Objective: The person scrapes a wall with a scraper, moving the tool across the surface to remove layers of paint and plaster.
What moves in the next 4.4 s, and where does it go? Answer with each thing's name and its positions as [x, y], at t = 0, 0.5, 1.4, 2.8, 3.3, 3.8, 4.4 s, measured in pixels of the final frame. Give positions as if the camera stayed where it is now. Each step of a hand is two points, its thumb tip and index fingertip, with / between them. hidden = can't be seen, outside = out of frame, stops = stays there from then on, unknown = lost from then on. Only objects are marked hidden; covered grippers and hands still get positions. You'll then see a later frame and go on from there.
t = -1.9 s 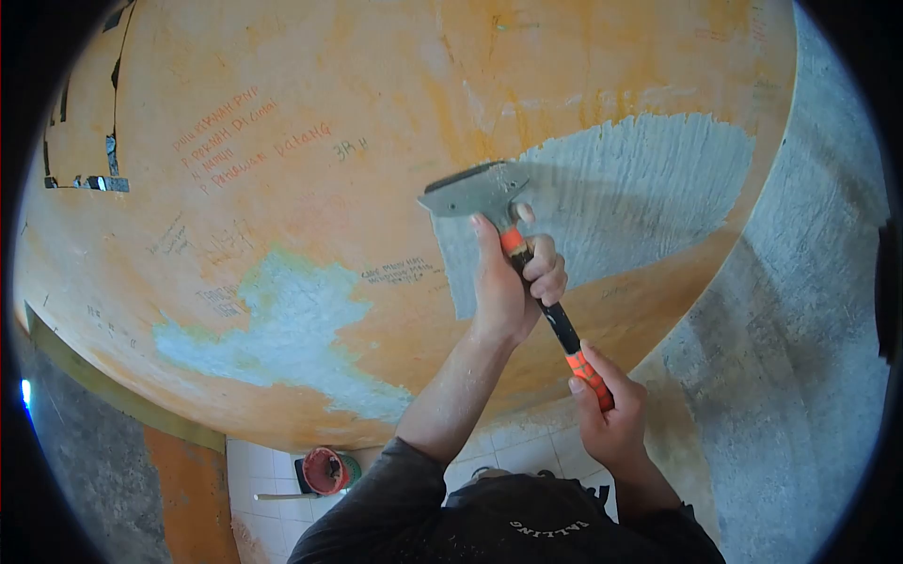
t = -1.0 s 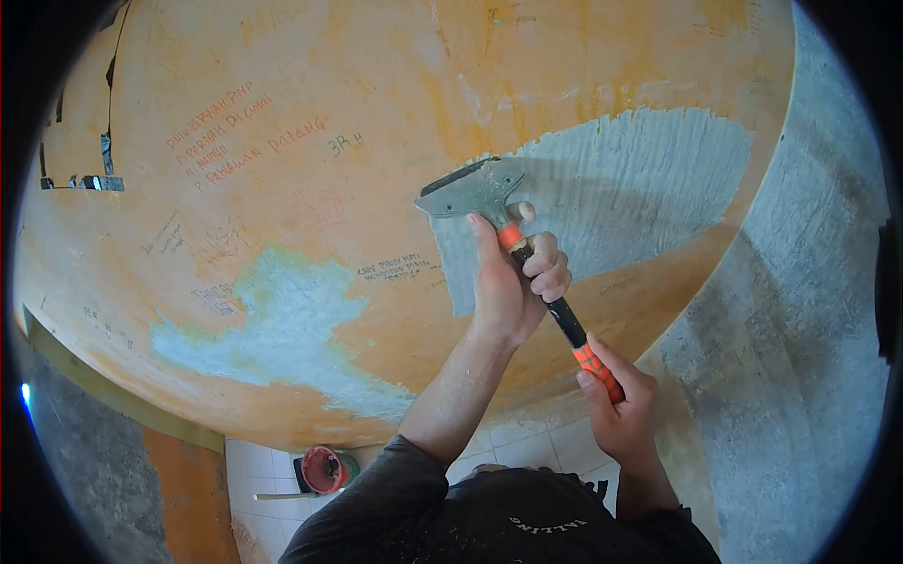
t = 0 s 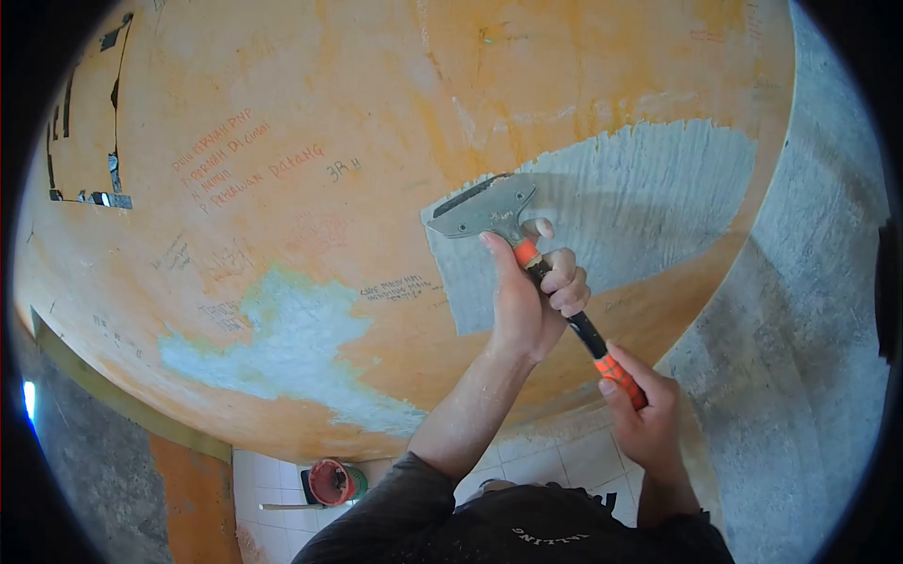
metal scraper with orange and black handle: [535, 266] [533, 269] [540, 311] [488, 391] [486, 387] stops
left hand: [480, 232]/[550, 233] [477, 233]/[546, 228] [493, 281]/[548, 283] [469, 356]/[493, 371] [469, 359]/[487, 377] [469, 357]/[490, 371] [470, 354]/[490, 368]
right hand: [608, 386]/[612, 349] [604, 384]/[608, 345] [599, 407]/[601, 374] [505, 437]/[492, 461] [498, 439]/[485, 462] stops

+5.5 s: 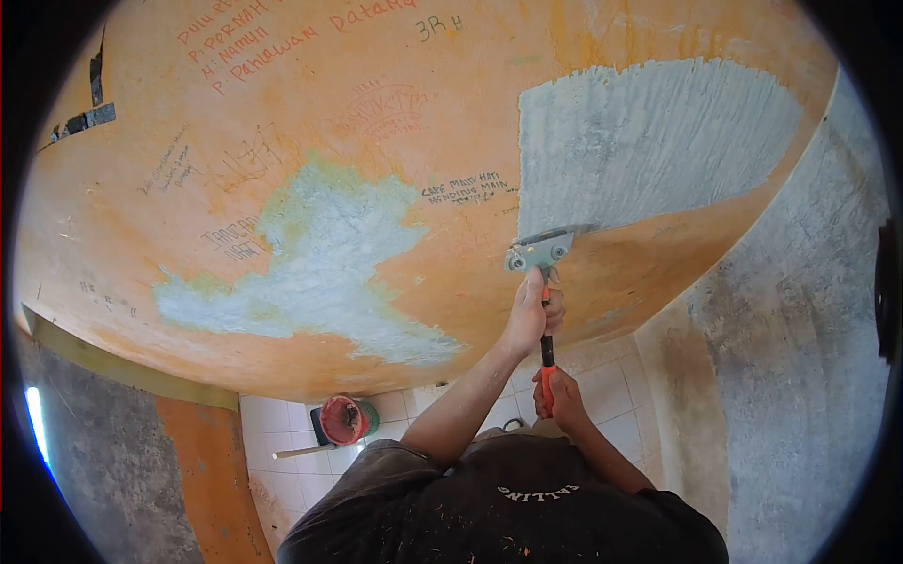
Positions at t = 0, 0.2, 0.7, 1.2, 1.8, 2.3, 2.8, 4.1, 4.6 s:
metal scraper with orange and black handle: [546, 303] [547, 312] [543, 308] [543, 302] [545, 294] [552, 279] [559, 254] [554, 285] [554, 276]
left hand: [531, 268]/[556, 283] [534, 277]/[558, 292] [530, 275]/[553, 288] [530, 268]/[553, 283] [533, 257]/[556, 275] [536, 236]/[563, 256] [539, 201]/[570, 225] [541, 233]/[565, 250] [544, 221]/[566, 241]
right hand: [556, 369]/[539, 386] [558, 375]/[541, 388] [555, 370]/[539, 386] [551, 364]/[537, 382] [552, 360]/[541, 382] [558, 354]/[547, 379] [566, 344]/[555, 372] [571, 368]/[535, 369] [568, 356]/[534, 363]

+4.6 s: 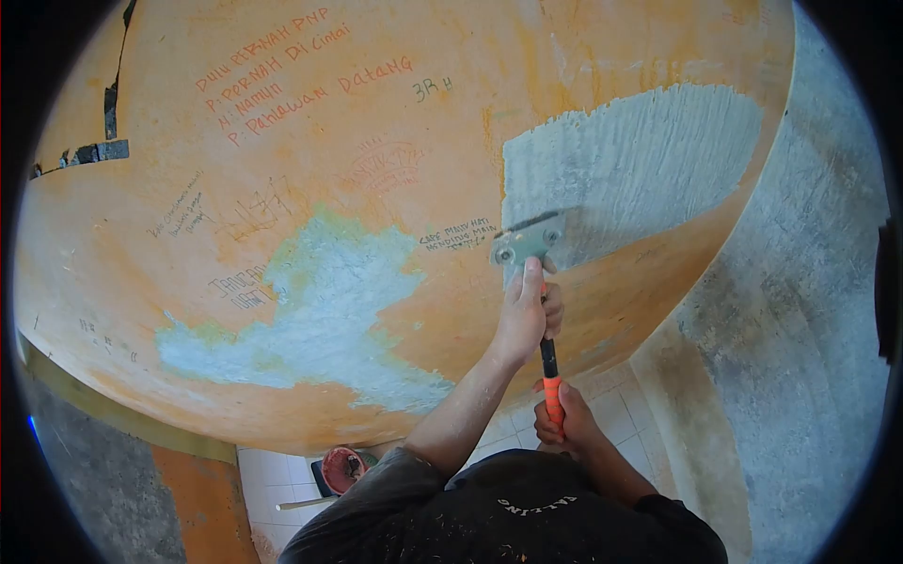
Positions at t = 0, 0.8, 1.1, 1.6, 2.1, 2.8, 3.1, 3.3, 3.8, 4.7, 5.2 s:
metal scraper with orange and black handle: [545, 307] [551, 283] [552, 281] [556, 266] [560, 250] [563, 237] [556, 315] [551, 341] [538, 343] stops
left hand: [531, 258]/[553, 274] [535, 228]/[561, 249] [534, 227]/[562, 248] [535, 209]/[566, 230] [536, 194]/[571, 214] [540, 183]/[573, 202] [541, 269]/[560, 302] [536, 306]/[554, 326] [528, 311]/[542, 322] [527, 309]/[538, 320] [526, 303]/[538, 315]
right hand: [566, 381]/[534, 392] [577, 370]/[539, 385] [579, 371]/[542, 386] [582, 362]/[544, 380] [587, 354]/[548, 375] [594, 340]/[553, 360] [578, 382]/[553, 401] [567, 393]/[553, 415] [553, 395]/[540, 419] stops

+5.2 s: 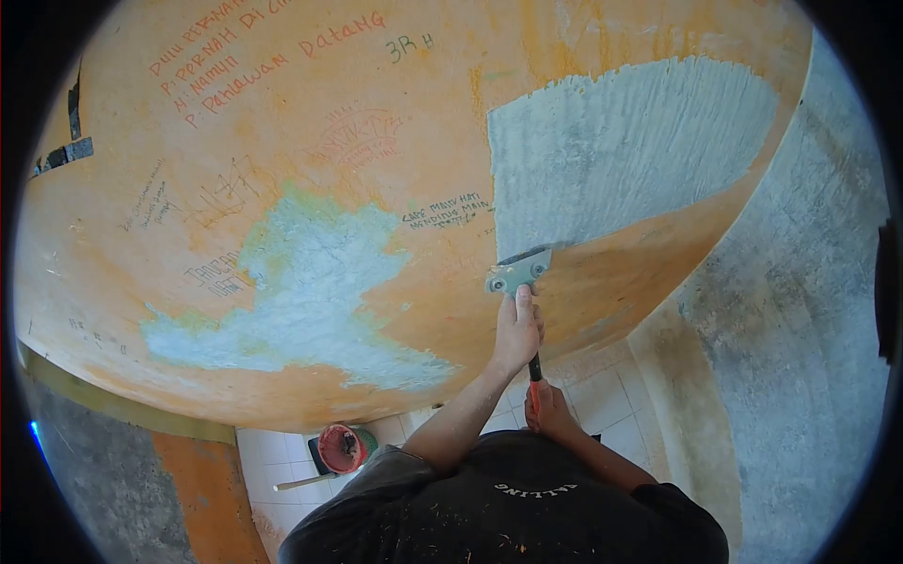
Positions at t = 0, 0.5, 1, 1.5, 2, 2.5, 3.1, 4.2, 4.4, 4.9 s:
metal scraper with orange and black handle: [532, 321] [534, 317] [533, 307] [538, 292] [542, 271] [548, 247] [550, 222] [549, 333] [553, 335] [530, 326]
left hand: [522, 285]/[534, 297] [522, 278]/[535, 291] [523, 262]/[539, 277] [524, 240]/[542, 258] [525, 213]/[547, 236] [528, 178]/[555, 205] [527, 146]/[557, 175] [525, 306]/[552, 312] [531, 304]/[554, 310] [520, 290]/[536, 302]
right hand: [543, 378]/[531, 405] [543, 377]/[530, 404] [545, 372]/[532, 402] [549, 365]/[537, 399] [559, 356]/[548, 399] [570, 343]/[555, 394] [573, 328]/[545, 374] [593, 404]/[586, 403] [592, 399]/[580, 402] [554, 384]/[541, 402]

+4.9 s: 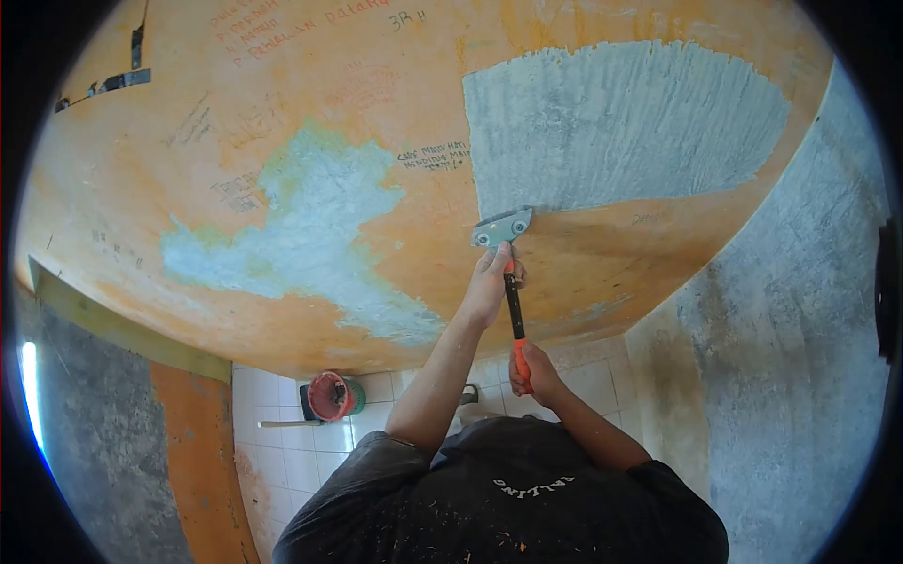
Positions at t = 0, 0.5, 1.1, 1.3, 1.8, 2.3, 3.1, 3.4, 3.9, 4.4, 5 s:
metal scraper with orange and black handle: [509, 279] [502, 280] [501, 288] [498, 288] [494, 281] [499, 278] [504, 266] [504, 248] [506, 217] [505, 123] [509, 261]
left hand: [502, 241]/[517, 257] [502, 249]/[509, 266] [498, 250]/[504, 269] [496, 249]/[504, 268] [491, 246]/[499, 267] [494, 242]/[499, 266] [497, 225]/[507, 246] [496, 202]/[510, 225] [492, 164]/[510, 187] [482, 58]/[511, 85] [498, 218]/[512, 241]
right hand: [527, 342]/[512, 358] [508, 339]/[491, 360] [512, 344]/[496, 370] [508, 344]/[493, 370] [499, 344]/[482, 371] [504, 342]/[489, 371] [510, 332]/[498, 362] [511, 321]/[501, 354] [515, 305]/[505, 346] [527, 239]/[506, 288] [529, 338]/[504, 349]

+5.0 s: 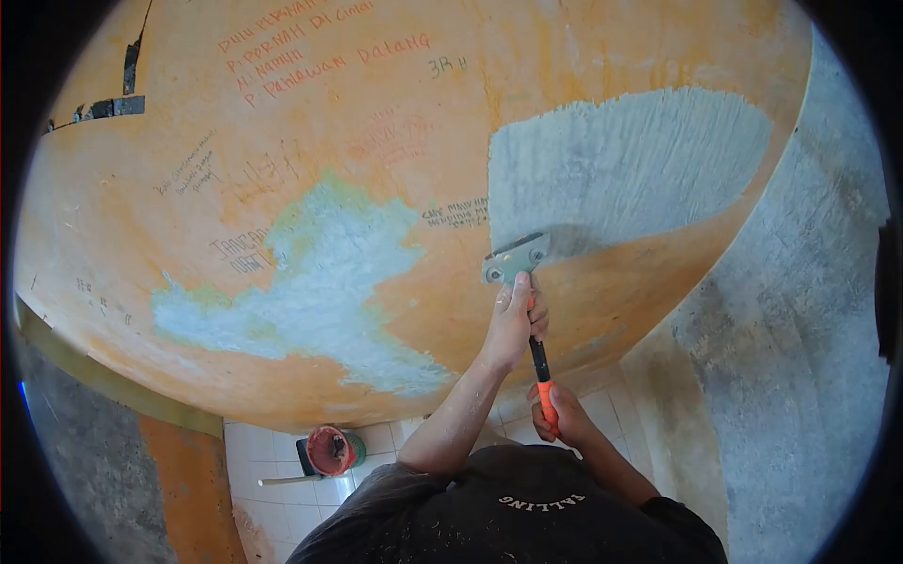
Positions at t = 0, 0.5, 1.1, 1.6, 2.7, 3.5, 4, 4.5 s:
metal scraper with orange and black handle: [532, 313] [524, 330] [515, 333] [514, 332] [516, 327] [523, 296] [529, 266] [534, 245]
left hand: [523, 273]/[537, 294] [520, 296]/[526, 318] [514, 296]/[519, 318] [512, 295]/[516, 315] [514, 283]/[517, 304] [519, 241]/[516, 290] [520, 210]/[533, 237] [524, 183]/[539, 213]
right hand: [555, 385]/[530, 398] [542, 389]/[530, 410] [530, 391]/[516, 413] [518, 393]/[507, 416] [521, 388]/[509, 412] [528, 371]/[522, 400] [536, 357]/[529, 390] [541, 346]/[532, 385]

